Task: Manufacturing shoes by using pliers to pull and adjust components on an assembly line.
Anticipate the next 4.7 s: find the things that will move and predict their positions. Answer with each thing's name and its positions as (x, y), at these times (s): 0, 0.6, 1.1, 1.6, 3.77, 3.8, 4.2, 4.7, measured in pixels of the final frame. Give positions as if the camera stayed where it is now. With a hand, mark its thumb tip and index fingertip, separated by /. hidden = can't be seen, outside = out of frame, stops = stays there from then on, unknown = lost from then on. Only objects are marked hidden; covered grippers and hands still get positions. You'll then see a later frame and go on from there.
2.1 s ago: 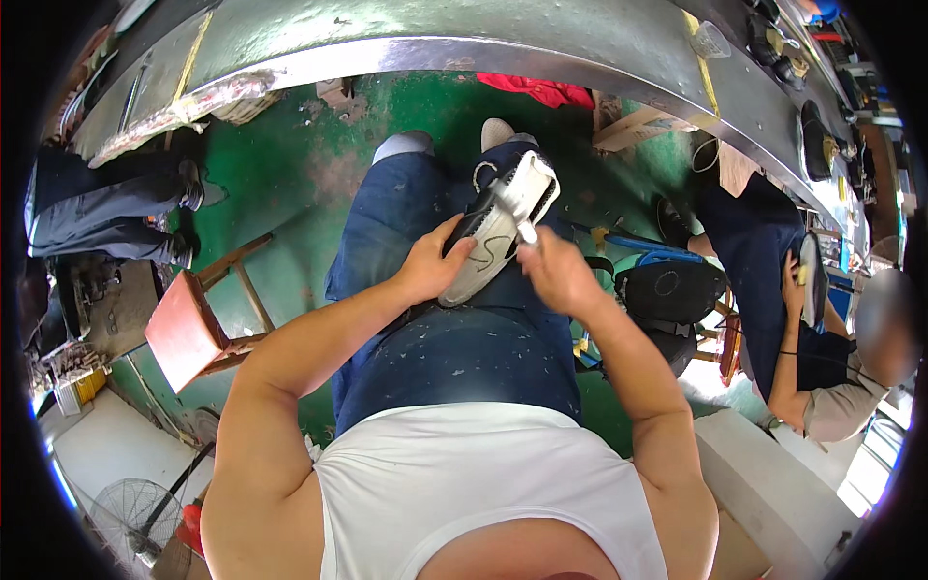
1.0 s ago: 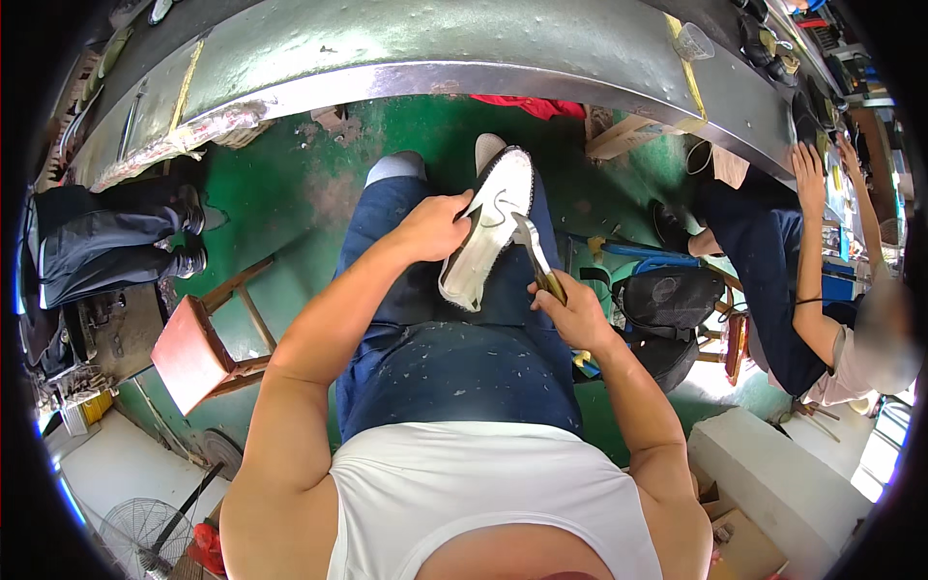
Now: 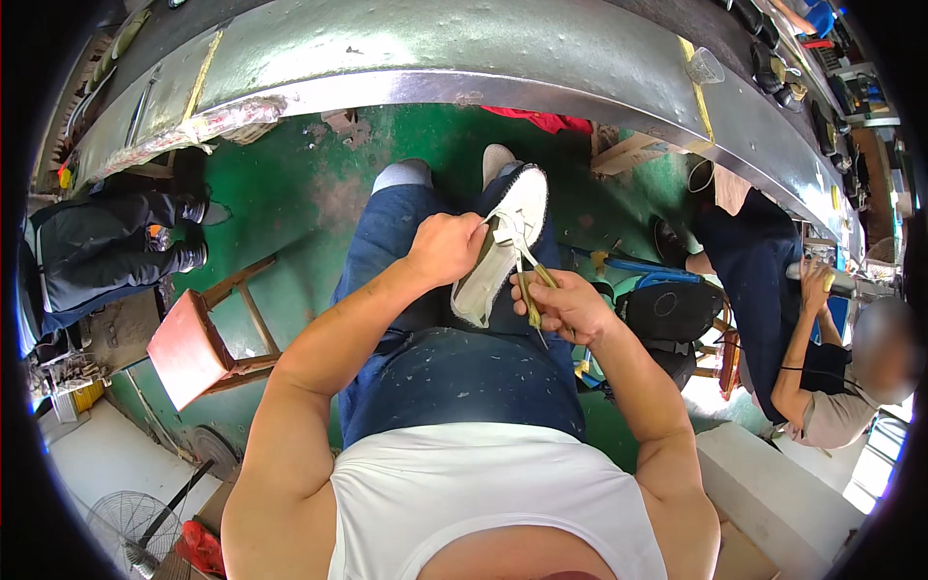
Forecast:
metal lasting pliers with yellowish handles: (525, 264) (529, 241) (530, 228) (517, 256) (525, 311) (522, 318) (535, 321) (541, 275)
left hand: (483, 228)/(472, 236) (481, 231)/(470, 239) (480, 195)/(483, 209) (494, 210)/(491, 205) (507, 257)/(487, 201) (505, 255)/(485, 201) (493, 295)/(467, 232) (499, 258)/(456, 206)
right hand: (528, 291)/(515, 285) (537, 280)/(535, 277) (551, 259)/(565, 255) (508, 270)/(507, 282) (556, 331)/(554, 302) (553, 334)/(552, 308) (550, 347)/(548, 350) (544, 291)/(541, 303)

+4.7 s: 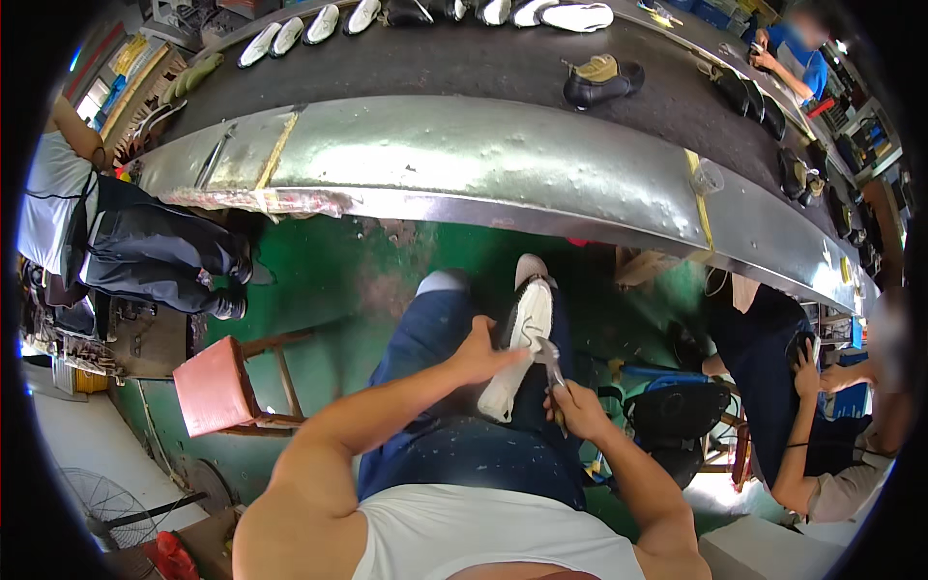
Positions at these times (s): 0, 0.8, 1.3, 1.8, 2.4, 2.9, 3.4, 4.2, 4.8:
metal lasting pliers with yellowish handles: (554, 374) (571, 346) (578, 336) (569, 344) (559, 353) (573, 368) (541, 373) (523, 333) (524, 324)
black shoe with white insole: (513, 351) (526, 35) (537, 64) stops
black shoe with white insole: (407, 12) (407, 12) (420, 8) (417, 18) (415, 218) (486, 380) (492, 349) (488, 353) (484, 349)
left hand: (518, 358)/(484, 309) (559, 60)/(555, 29) (447, 5)/(426, 15) (425, 16)/(421, 27) (398, 259)/(391, 205) (527, 373)/(523, 319) (505, 320)/(507, 275) (477, 303)/(487, 276) (476, 298)/(478, 274)
right hand: (555, 388)/(552, 400) (582, 352)/(560, 370) (585, 313)/(564, 335) (576, 317)/(562, 335) (570, 357)/(548, 378) (579, 373)/(556, 383) (541, 415)/(534, 395) (522, 361)/(524, 352) (527, 364)/(529, 365)

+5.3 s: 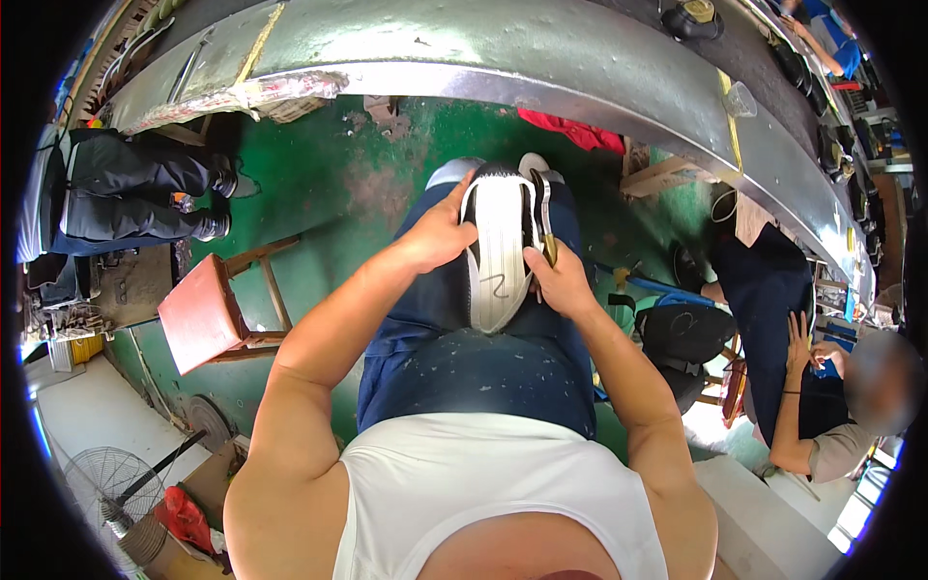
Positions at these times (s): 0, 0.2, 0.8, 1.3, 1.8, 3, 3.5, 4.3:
metal lasting pliers with yellowish handles: (545, 225) (561, 235) (557, 292) (529, 295) (561, 252) (604, 273) (593, 272) (553, 251)
black shoe with white insole: (499, 249) (515, 253) (541, 257) (528, 248) (537, 248) (548, 218) (535, 247) (527, 249)
left hand: (480, 233)/(486, 183) (493, 254)/(499, 211) (507, 299)/(506, 240) (488, 234)/(495, 231) (521, 256)/(527, 220) (491, 259)/(528, 190) (544, 237)/(540, 207) (512, 216)/(530, 220)
right hand: (523, 256)/(537, 248) (539, 272)/(546, 258) (581, 321)/(583, 283) (542, 327)/(544, 305) (570, 284)/(577, 261) (584, 298)/(581, 290) (585, 303)/(582, 294) (566, 279)/(576, 276)

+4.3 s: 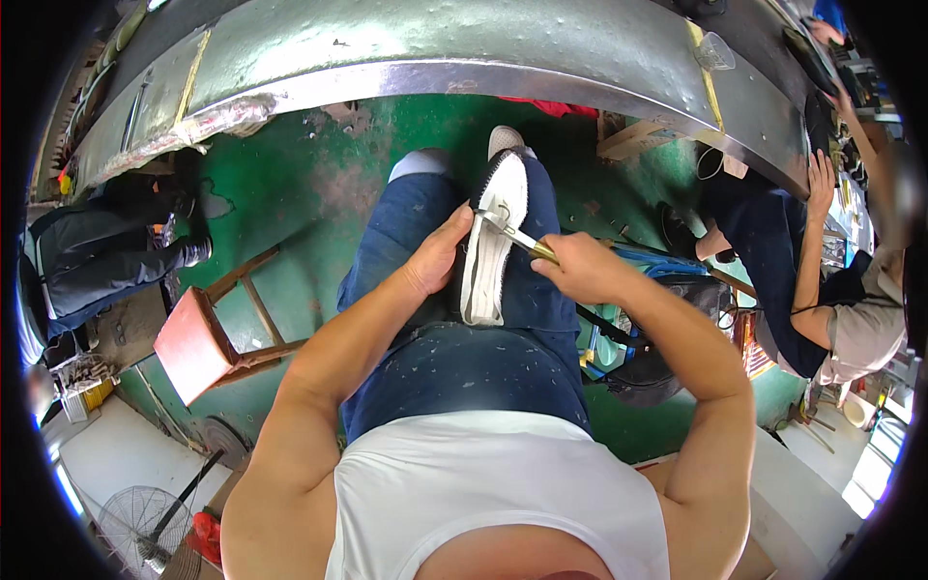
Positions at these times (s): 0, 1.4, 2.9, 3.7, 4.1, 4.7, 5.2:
metal lasting pliers with yellowish handles: (519, 238) (532, 208) (504, 308) (530, 276) (551, 264) (559, 214) (562, 227)
black shoe with white insole: (493, 238) (494, 239) (498, 242) (500, 240) (441, 157) outside outside
left hand: (471, 205)/(494, 205) (515, 216)/(506, 199) (501, 239)/(487, 201) (493, 289)/(472, 214) (430, 131)/(423, 105) outside outside
right hand: (535, 267)/(547, 261) (548, 228)/(555, 245) (532, 331)/(540, 318) (531, 301)/(538, 305) (554, 279)/(538, 292) (565, 219)/(546, 239) (554, 204)/(542, 213)

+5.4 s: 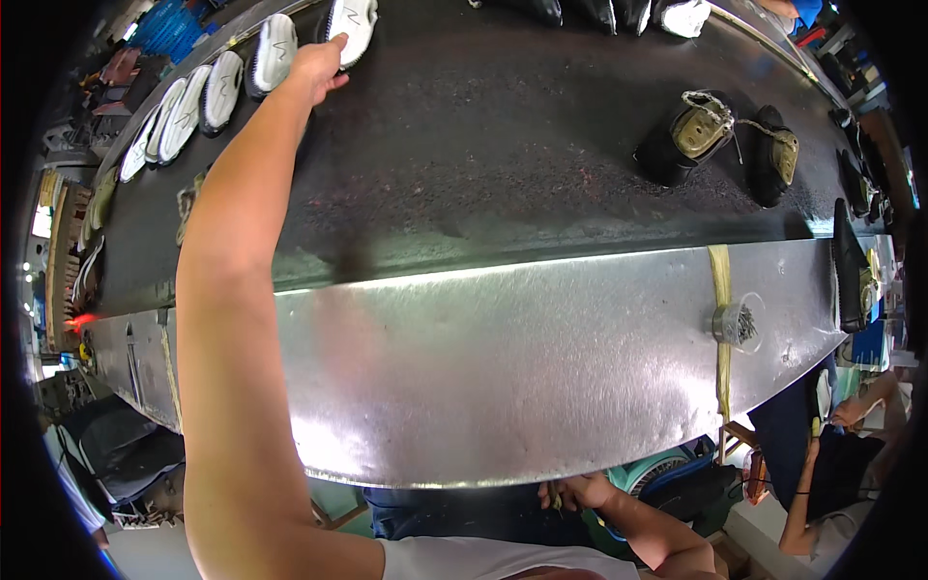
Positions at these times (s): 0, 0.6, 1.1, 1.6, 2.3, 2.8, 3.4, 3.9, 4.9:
metal lasting pliers with yellowish handles: (560, 496) (558, 496) (559, 487) (583, 481) outside (453, 559) (450, 560) (458, 575) hidden
black shoe with white insole: (349, 26) (443, 520) (482, 537) (484, 541) outside outside outside (417, 576) (454, 543)
left hand: (342, 32)/(340, 49) (406, 574)/(399, 504) (503, 536)/(489, 499) (524, 525)/(526, 488) outside/(391, 557) outside/(383, 562) (400, 569)/(387, 550) (400, 560)/(387, 542) (428, 566)/(432, 533)
right hand: (555, 470)/(540, 480) (551, 515)/(541, 510) (541, 519)/(553, 492) (562, 505)/(562, 487) outside (460, 574)/(458, 562) (467, 574)/(466, 566) outside (484, 550)/(477, 535)

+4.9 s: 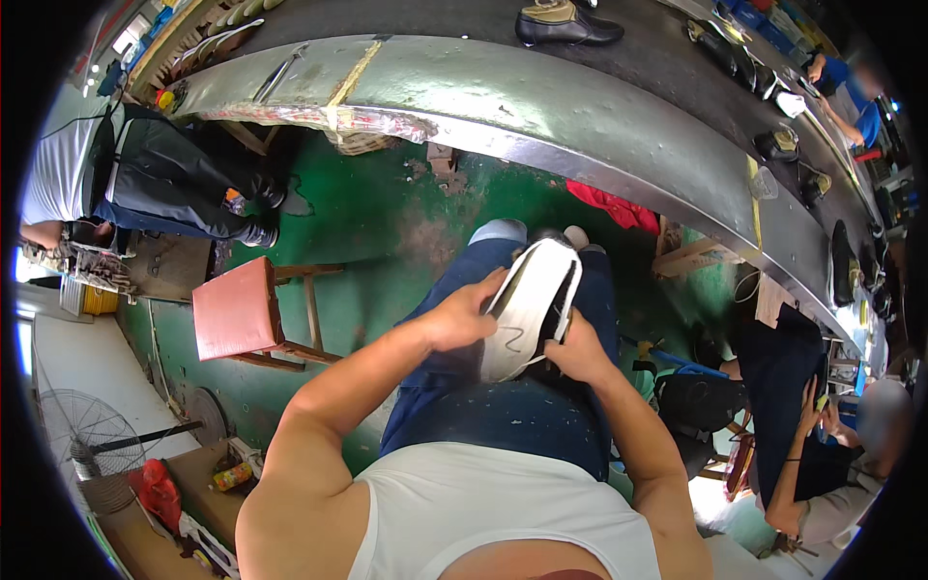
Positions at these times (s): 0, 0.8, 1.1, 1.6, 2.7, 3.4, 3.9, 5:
metal lasting pliers with yellowish handles: hidden (573, 327) (553, 332) (590, 311) (629, 321) (605, 313) (593, 299) (599, 326)
black shoe with white insole: (529, 307) (555, 321) (544, 314) (553, 315) (578, 272) (557, 304) (556, 318) (563, 307)
left hand: (493, 322)/(521, 277) (541, 323)/(552, 292) (529, 281)/(526, 289) (550, 307)/(563, 277) (610, 246)/(603, 213) (568, 241)/(579, 265) (553, 269)/(563, 288) (583, 282)/(573, 277)
right hand: (548, 335)/(551, 311) (591, 354)/(593, 336) (560, 362)/(564, 352) (597, 339)/(601, 329) (615, 338)/(611, 335) (604, 331)/(600, 340) (604, 328)/(614, 337) (603, 344)/(586, 348)

